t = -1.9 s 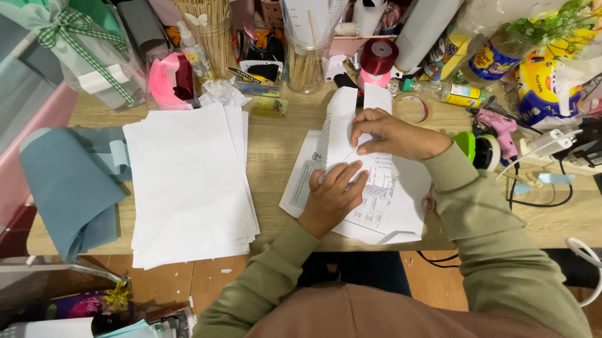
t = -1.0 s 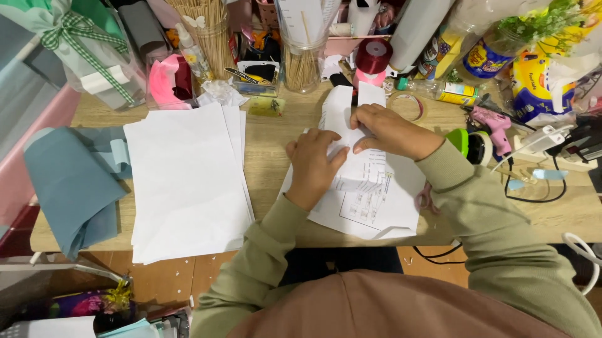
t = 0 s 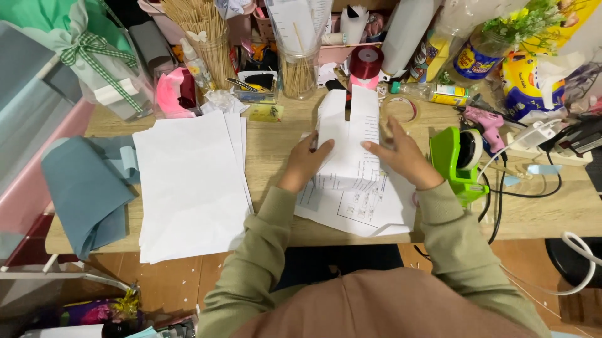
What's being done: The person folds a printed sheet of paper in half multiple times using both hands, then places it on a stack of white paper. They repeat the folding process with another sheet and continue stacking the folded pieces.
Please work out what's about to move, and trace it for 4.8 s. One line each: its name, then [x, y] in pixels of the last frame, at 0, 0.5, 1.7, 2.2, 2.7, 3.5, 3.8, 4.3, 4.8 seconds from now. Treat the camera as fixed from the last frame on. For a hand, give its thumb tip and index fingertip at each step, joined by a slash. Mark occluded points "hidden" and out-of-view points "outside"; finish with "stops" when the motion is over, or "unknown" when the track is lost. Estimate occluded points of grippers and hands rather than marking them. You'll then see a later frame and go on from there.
box wrapped in white printed paper: [348, 141] [365, 157] [344, 152] [346, 153] [353, 144] [353, 150] [353, 149] [357, 144] [353, 153]
left hand: [335, 140]/[316, 134] [337, 180]/[325, 146] [340, 196]/[291, 140] [333, 171]/[303, 135] [329, 161]/[313, 132] [387, 193]/[379, 170] [378, 188]/[378, 173] [381, 189]/[384, 158] [332, 172]/[287, 147]
right hand: [359, 145]/[388, 117] [371, 185]/[400, 145] [403, 185]/[404, 179] [370, 174]/[386, 141] [369, 154]/[371, 130] [383, 140]/[374, 121] [374, 146]/[382, 139] [386, 140]/[406, 89] [376, 156]/[378, 132]

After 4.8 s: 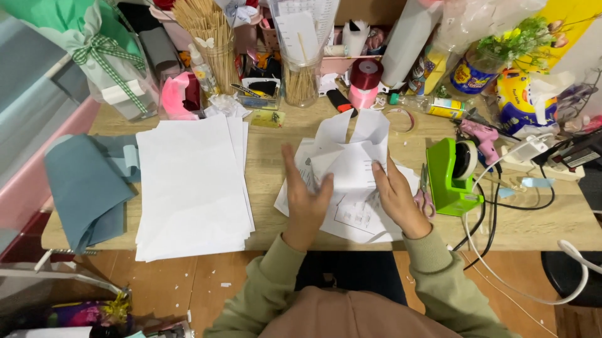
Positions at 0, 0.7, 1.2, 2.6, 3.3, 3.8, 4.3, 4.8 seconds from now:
box wrapped in white printed paper: [351, 158] [349, 161] [349, 147] [351, 148] [344, 145] [342, 152] [343, 153] [347, 154]
left hand: [330, 175]/[287, 149] [328, 171]/[320, 139] [328, 166]/[318, 131] [363, 182]/[364, 160] [358, 176]/[366, 157] [344, 163]/[352, 147] [340, 150]/[325, 101] [339, 128]/[321, 83]
right hand: [373, 161]/[376, 139] [321, 147]/[326, 143] [369, 164]/[378, 130] [374, 163]/[378, 136] [369, 156]/[367, 125] [359, 164]/[354, 135] [350, 174]/[339, 146] [345, 179]/[336, 153]

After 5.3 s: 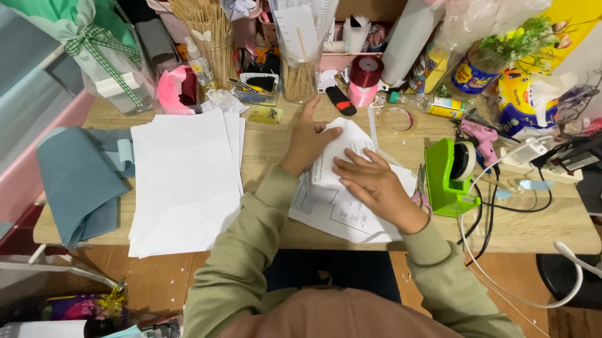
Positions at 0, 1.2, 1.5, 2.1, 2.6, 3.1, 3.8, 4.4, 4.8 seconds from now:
box wrapped in white printed paper: [342, 155] [344, 187] [342, 181] [339, 179] stops
left hand: [337, 130]/[319, 97] [332, 219]/[340, 206] [334, 214]/[336, 201] [328, 209]/[338, 198] [327, 204]/[335, 202] [330, 206]/[333, 203] [329, 207]/[334, 203] [330, 209]/[336, 195] [330, 209]/[337, 192]
right hand: [341, 183]/[331, 169] [360, 223]/[367, 211] [356, 214]/[360, 204] [347, 209]/[347, 203] [342, 208]/[342, 210] [343, 214]/[342, 216] [343, 220]/[342, 218] [332, 209]/[324, 205] [347, 201]/[344, 195]

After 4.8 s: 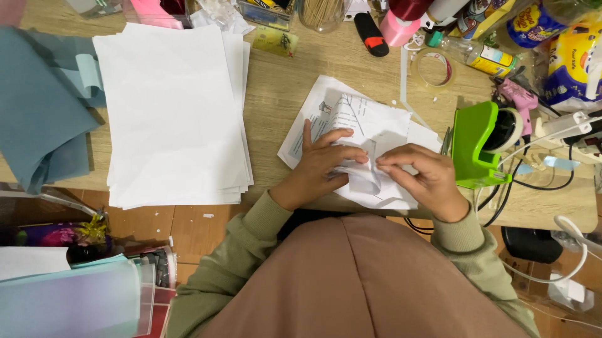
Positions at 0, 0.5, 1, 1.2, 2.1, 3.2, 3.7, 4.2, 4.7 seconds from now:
box wrapped in white printed paper: [369, 139] [369, 140] [369, 138] [369, 137] [368, 131] [372, 128] [371, 129] [375, 125] [378, 121]
left hand: [354, 172]/[367, 155] [352, 172]/[366, 153] [356, 173]/[368, 155] [354, 171]/[367, 157] [361, 169]/[361, 165] [368, 151]/[362, 120] [359, 137]/[353, 102] [366, 163]/[380, 154] [366, 157]/[383, 148]
right hand: [382, 169]/[379, 162] [361, 193]/[367, 178] [369, 184]/[375, 183] [371, 191]/[393, 171] [375, 167]/[379, 167] [381, 152]/[403, 137] [384, 147]/[401, 133] [389, 138]/[405, 122] [444, 131]/[454, 120]

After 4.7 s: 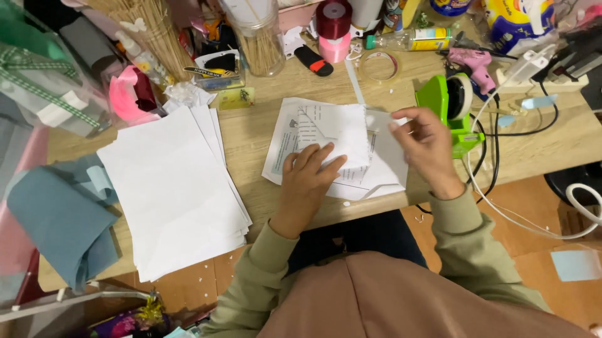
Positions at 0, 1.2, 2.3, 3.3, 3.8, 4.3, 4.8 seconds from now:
piece of clear tape: hidden hidden hidden [471, 147] [467, 152] [466, 157] [453, 159]
left hand: [336, 170]/[344, 158] [330, 172]/[342, 159] [319, 162]/[339, 163] [325, 172]/[339, 164] [320, 168]/[340, 164] [326, 169]/[341, 162] [317, 169]/[332, 164]
right hand: [391, 125]/[395, 113] [467, 123]/[472, 136] [473, 116]/[476, 124] [475, 141]/[479, 144] [477, 148]/[476, 146] [465, 157]/[466, 156] [455, 161]/[455, 160]

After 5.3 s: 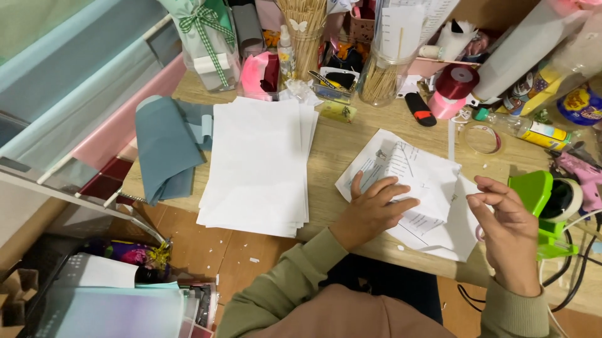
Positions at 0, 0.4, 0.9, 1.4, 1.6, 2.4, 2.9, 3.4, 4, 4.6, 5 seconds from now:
piece of clear tape: [466, 197] [461, 189] [455, 188] [450, 186] [446, 188] [419, 187] hidden hidden hidden hidden hidden
left hand: [395, 207]/[412, 204] [396, 207]/[406, 205] [396, 212]/[406, 204] [399, 210]/[407, 205] [403, 216]/[411, 205] [404, 216]/[412, 206] [404, 219]/[412, 210] [403, 218]/[412, 207] [395, 215]/[409, 210] [396, 215]/[408, 211] [400, 214]/[407, 211]
right hand: [472, 202]/[472, 200] [469, 191]/[468, 194] [462, 190]/[461, 189] [458, 188]/[455, 187] [452, 189]/[450, 188] [423, 188]/[422, 186] [420, 193]/[427, 172] [415, 189]/[434, 160] [415, 186]/[431, 157] [415, 187]/[433, 157] [405, 188]/[421, 158]

